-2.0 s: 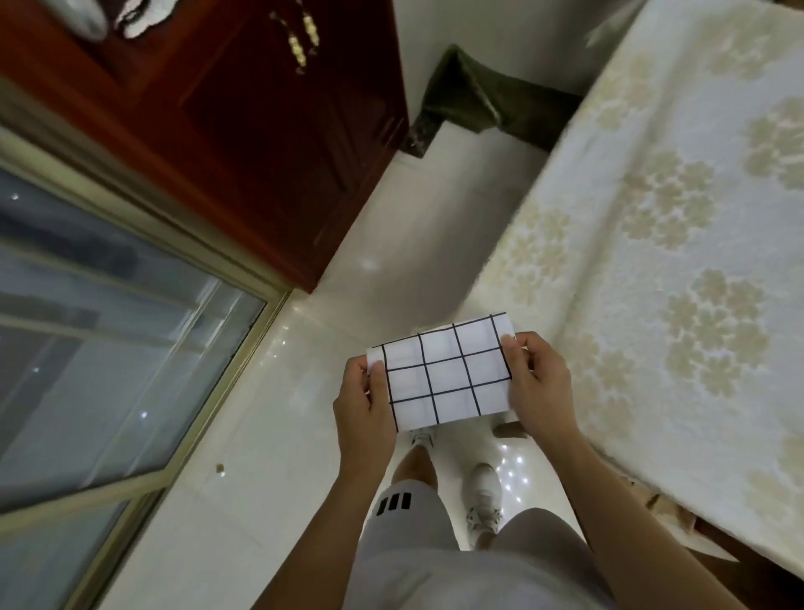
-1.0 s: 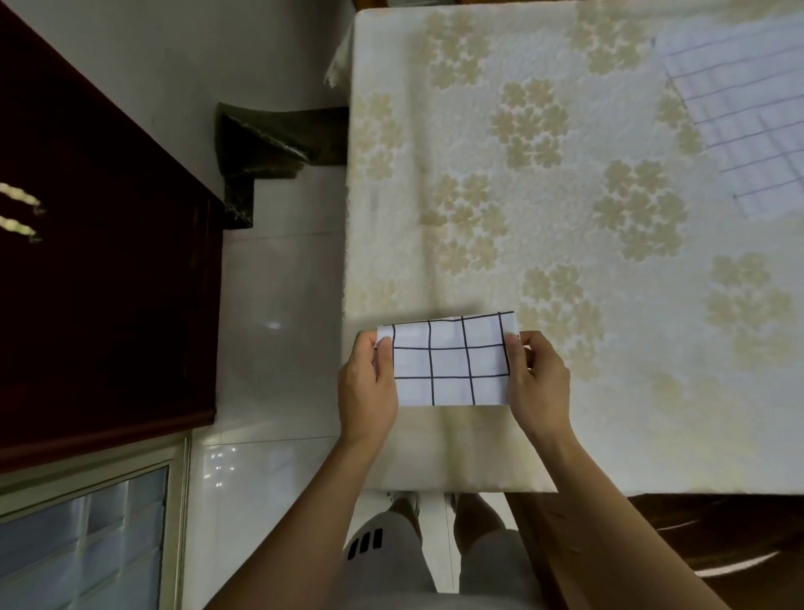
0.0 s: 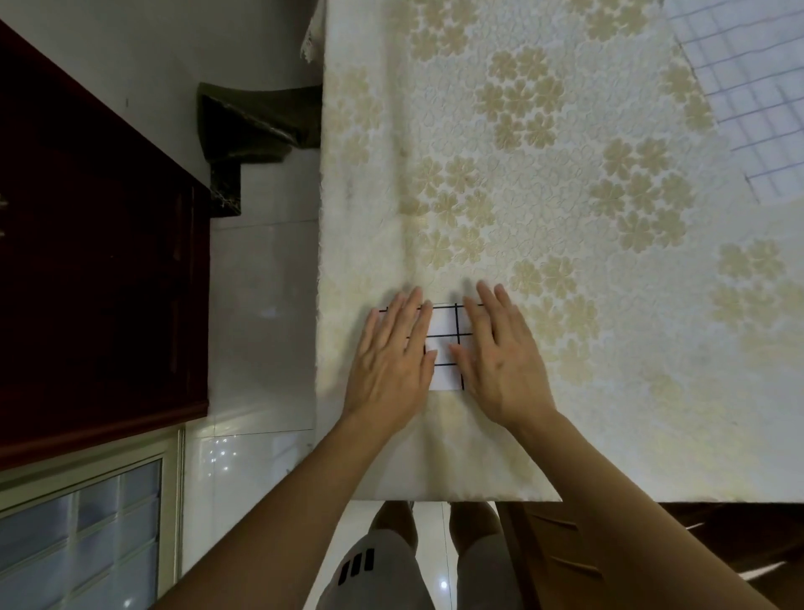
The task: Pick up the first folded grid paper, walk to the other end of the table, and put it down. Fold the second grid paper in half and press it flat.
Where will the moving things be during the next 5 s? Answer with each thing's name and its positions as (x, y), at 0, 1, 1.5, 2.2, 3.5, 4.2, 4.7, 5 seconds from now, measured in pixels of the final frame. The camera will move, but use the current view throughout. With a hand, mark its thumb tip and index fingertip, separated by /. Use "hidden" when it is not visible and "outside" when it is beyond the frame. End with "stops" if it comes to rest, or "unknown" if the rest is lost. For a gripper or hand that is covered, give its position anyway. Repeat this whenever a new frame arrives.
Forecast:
white grid paper: (441, 347) (439, 348) (441, 344) (436, 325) (436, 325) (436, 325) (436, 325) hidden
left hand: (429, 347)/(421, 303) (416, 356)/(389, 305) (414, 356)/(387, 302) (393, 335)/(364, 231) outside outside outside outside
right hand: (457, 341)/(474, 300) (462, 357)/(495, 299) (471, 359)/(498, 298) (483, 320)/(505, 199) outside outside unknown

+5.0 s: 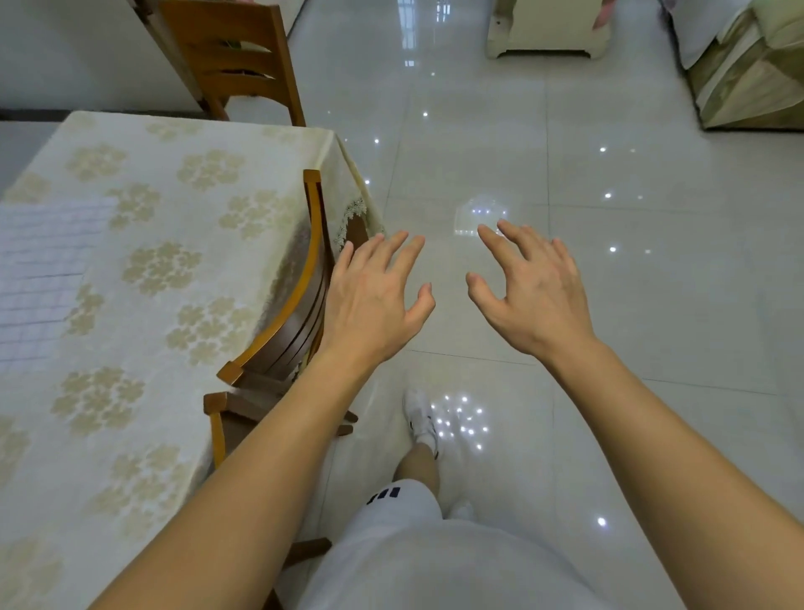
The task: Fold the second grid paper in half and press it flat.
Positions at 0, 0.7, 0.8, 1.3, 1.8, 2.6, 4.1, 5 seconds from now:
left hand: (423, 283)/(411, 238) (395, 111)/(386, 83) (392, 100)/(383, 73) (415, 31)/(400, 3) outside outside outside outside
right hand: (476, 275)/(487, 234) (424, 98)/(434, 74) (420, 86)/(432, 66) (440, 16)/(442, 3) outside outside outside outside

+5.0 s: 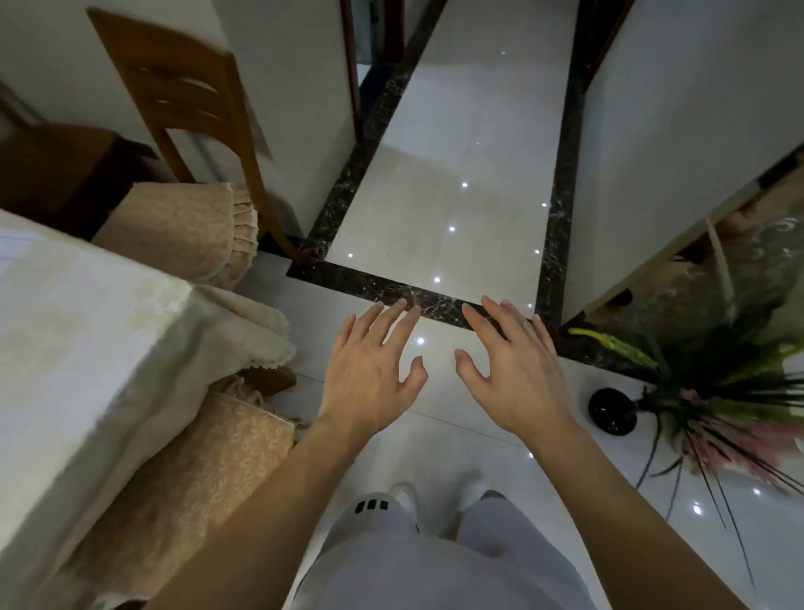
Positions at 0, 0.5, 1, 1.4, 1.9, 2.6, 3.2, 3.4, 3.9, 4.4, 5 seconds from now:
white grid paper: (11, 248) (11, 248) (11, 248) (11, 248) (11, 248) (11, 248) (11, 248) (11, 248) outside outside outside
left hand: (416, 358)/(408, 311) (377, 254)/(362, 224) (314, 195)/(285, 180) (241, 223)/(205, 214) (92, 258)/(63, 255) outside outside outside outside outside outside
right hand: (463, 352)/(470, 312) (410, 229)/(405, 206) (333, 174)/(316, 159) (249, 199)/(225, 190) (107, 229)/(90, 224) outside outside outside outside outside (47, 263)/outside

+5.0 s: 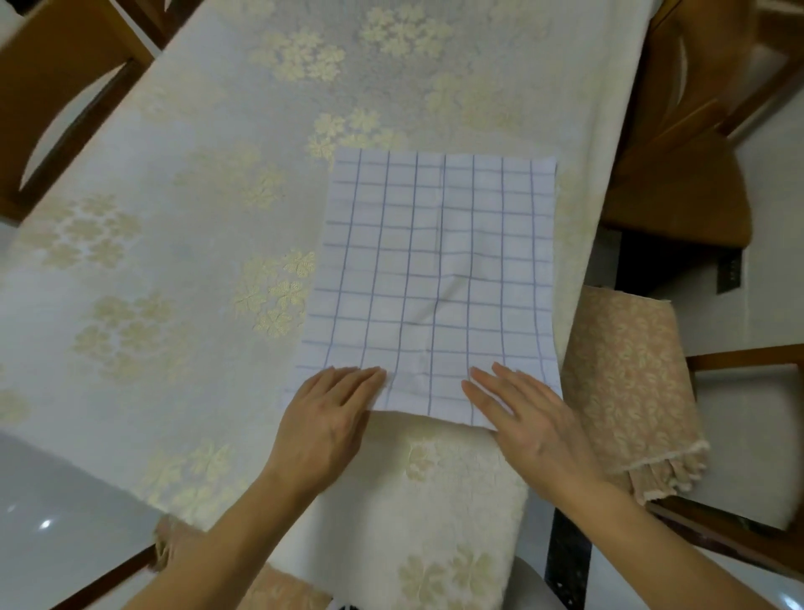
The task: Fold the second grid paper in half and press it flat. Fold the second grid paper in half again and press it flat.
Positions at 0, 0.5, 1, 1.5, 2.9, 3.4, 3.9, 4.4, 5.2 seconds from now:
white grid paper: (436, 284) (406, 398) (416, 350) (426, 336) (422, 325) (422, 323) (437, 326) (457, 323) (479, 330)
left hand: (363, 403)/(376, 374) (308, 571)/(333, 522) (339, 362)/(356, 330) (371, 261)/(382, 252) (400, 309)/(388, 264) (390, 369)/(377, 323) (403, 363)/(395, 315) (425, 356)/(416, 308) (346, 335)/(320, 317)
right hand: (503, 412)/(474, 379) (537, 564)/(474, 505) (505, 375)/(487, 324) (482, 259)/(469, 230) (466, 288)/(497, 240) (470, 351)/(497, 302) (482, 326)/(510, 280) (511, 294)/(532, 256) (392, 286)/(365, 263)

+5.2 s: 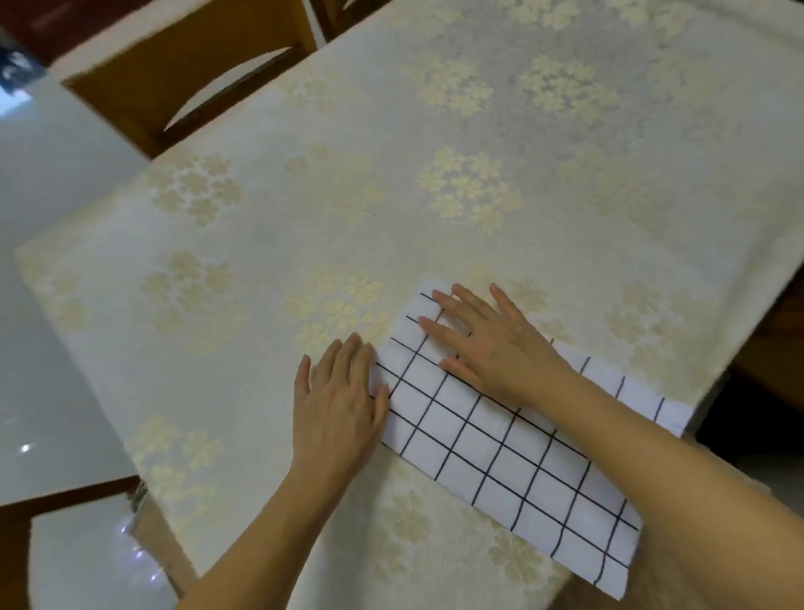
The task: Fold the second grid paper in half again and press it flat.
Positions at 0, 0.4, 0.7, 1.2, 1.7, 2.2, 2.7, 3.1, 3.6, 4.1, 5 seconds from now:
white grid paper: (521, 440) (499, 433) (504, 430) (418, 418) (287, 410) (317, 421) (348, 431) (349, 432) (345, 428) (347, 432) (343, 418)
left hand: (377, 387)/(360, 354) (375, 387)/(354, 369) (373, 380)/(361, 377) (294, 346)/(289, 336) (181, 344)/(177, 329) (338, 498)/(337, 474) (364, 520)/(359, 503) (332, 445)/(323, 400) (330, 426)/(306, 380) (329, 437)/(288, 387) (339, 463)/(311, 403)
right hand: (444, 357)/(428, 318) (394, 341)/(380, 330) (393, 342)/(391, 334) (344, 331)/(319, 313) (256, 304)/(246, 306) (391, 425)/(356, 416) (420, 457)/(396, 430) (364, 406)/(366, 366) (331, 372)/(329, 329) (326, 389)/(328, 323) (373, 408)/(398, 343)

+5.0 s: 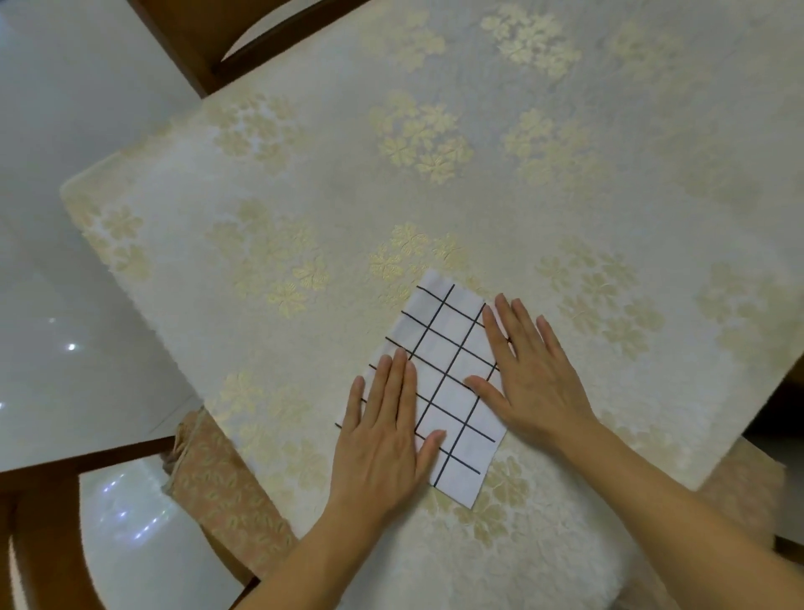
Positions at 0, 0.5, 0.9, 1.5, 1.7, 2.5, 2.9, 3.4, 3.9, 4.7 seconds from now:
white grid paper: (440, 384) (445, 388) (443, 389) (442, 389) (452, 380) (475, 371) (460, 381) (459, 396) (456, 391) (452, 393)
left hand: (438, 428)/(404, 368) (430, 307)/(454, 281) (451, 300)/(467, 278) (457, 305)/(462, 284) (471, 305)/(476, 285) (458, 314)/(473, 305) (413, 405)/(435, 387) (428, 432)/(434, 407) (444, 404)/(454, 347) (406, 358)/(393, 316)
right hand: (471, 374)/(495, 310) (531, 342)/(541, 316) (512, 334)/(522, 318) (497, 320)/(507, 321) (506, 317)/(517, 320) (522, 352)/(513, 321) (486, 447)/(468, 393) (472, 449)/(474, 409) (462, 402)/(499, 356) (504, 406)/(541, 360)

